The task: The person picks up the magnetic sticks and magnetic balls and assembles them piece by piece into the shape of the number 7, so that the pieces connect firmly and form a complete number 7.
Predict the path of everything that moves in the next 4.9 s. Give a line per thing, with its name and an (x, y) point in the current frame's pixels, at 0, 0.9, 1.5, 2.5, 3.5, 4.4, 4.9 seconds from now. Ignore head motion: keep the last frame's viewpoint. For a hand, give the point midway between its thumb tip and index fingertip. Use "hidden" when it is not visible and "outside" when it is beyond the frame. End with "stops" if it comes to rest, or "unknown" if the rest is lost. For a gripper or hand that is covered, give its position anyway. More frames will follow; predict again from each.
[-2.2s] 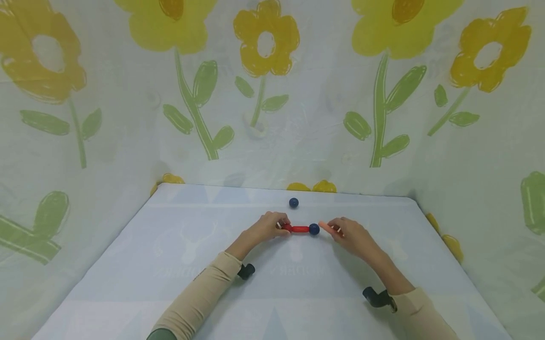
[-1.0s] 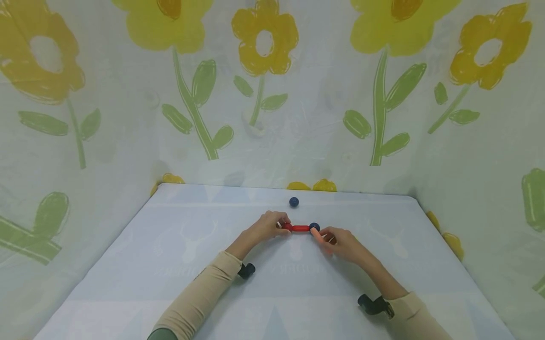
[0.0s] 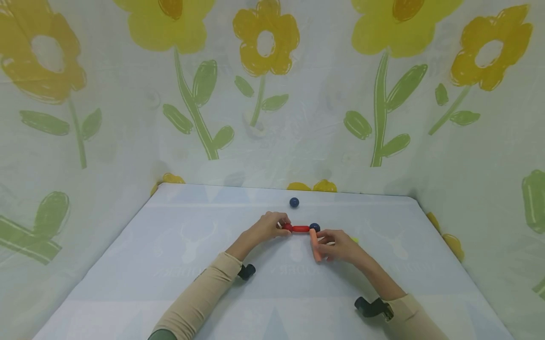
left hand: (289, 231) (289, 231) (289, 232) (289, 229) (289, 222) (305, 238) (310, 238)

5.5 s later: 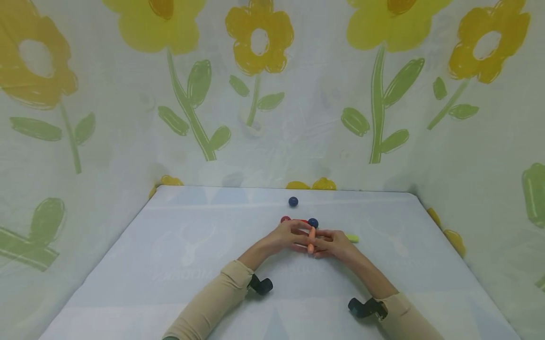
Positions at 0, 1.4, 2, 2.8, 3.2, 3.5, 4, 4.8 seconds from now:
right hand: (310, 235) (317, 241) (331, 236) (345, 234) (345, 236) (346, 238) (347, 240) (341, 239)

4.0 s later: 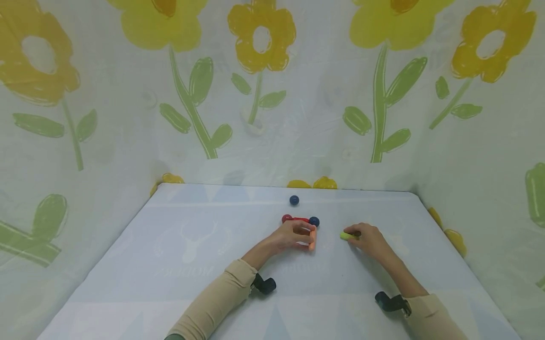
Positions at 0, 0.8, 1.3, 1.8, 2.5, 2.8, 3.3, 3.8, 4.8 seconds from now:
yellow-green magnetic stick: (347, 236) (342, 236) (338, 237) (332, 237) (324, 243) (322, 245) (320, 249) (320, 254) (311, 259)
right hand: (347, 239) (341, 237) (336, 238) (331, 238) (321, 243) (319, 244) (317, 247) (317, 252) (312, 258)

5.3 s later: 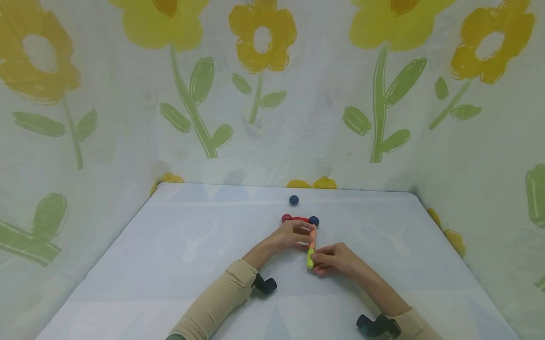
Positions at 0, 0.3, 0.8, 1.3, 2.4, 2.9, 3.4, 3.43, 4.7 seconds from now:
right hand: (310, 256) (310, 255) (310, 254) (317, 249) (314, 214) (306, 208) (298, 204) stops

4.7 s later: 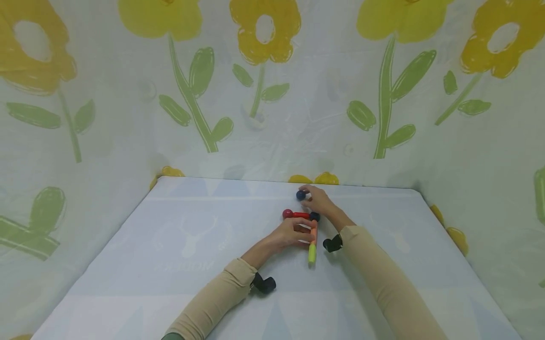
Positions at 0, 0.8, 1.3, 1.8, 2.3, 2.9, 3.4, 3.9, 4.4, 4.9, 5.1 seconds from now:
dark blue magnetic ball: (301, 195) (303, 197) (311, 197) (317, 199) (323, 202) (324, 216) (323, 231) (323, 242) (320, 252) (317, 262) (315, 265)
right hand: (299, 197) (303, 198) (311, 199) (317, 200) (323, 204) (323, 219) (322, 234) (321, 244) (319, 255) (316, 264) (314, 267)

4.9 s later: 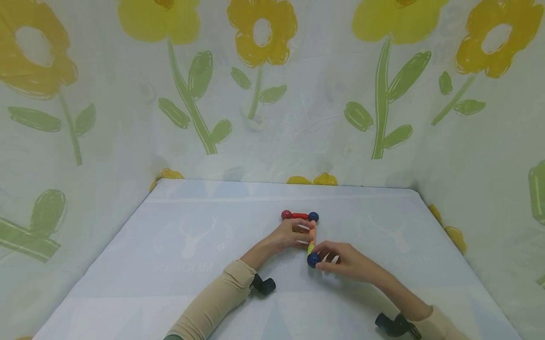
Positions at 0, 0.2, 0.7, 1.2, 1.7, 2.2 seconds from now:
dark blue magnetic ball: (313, 260) (312, 263) (309, 267) stops
right hand: (313, 262) (311, 266) (309, 270) stops

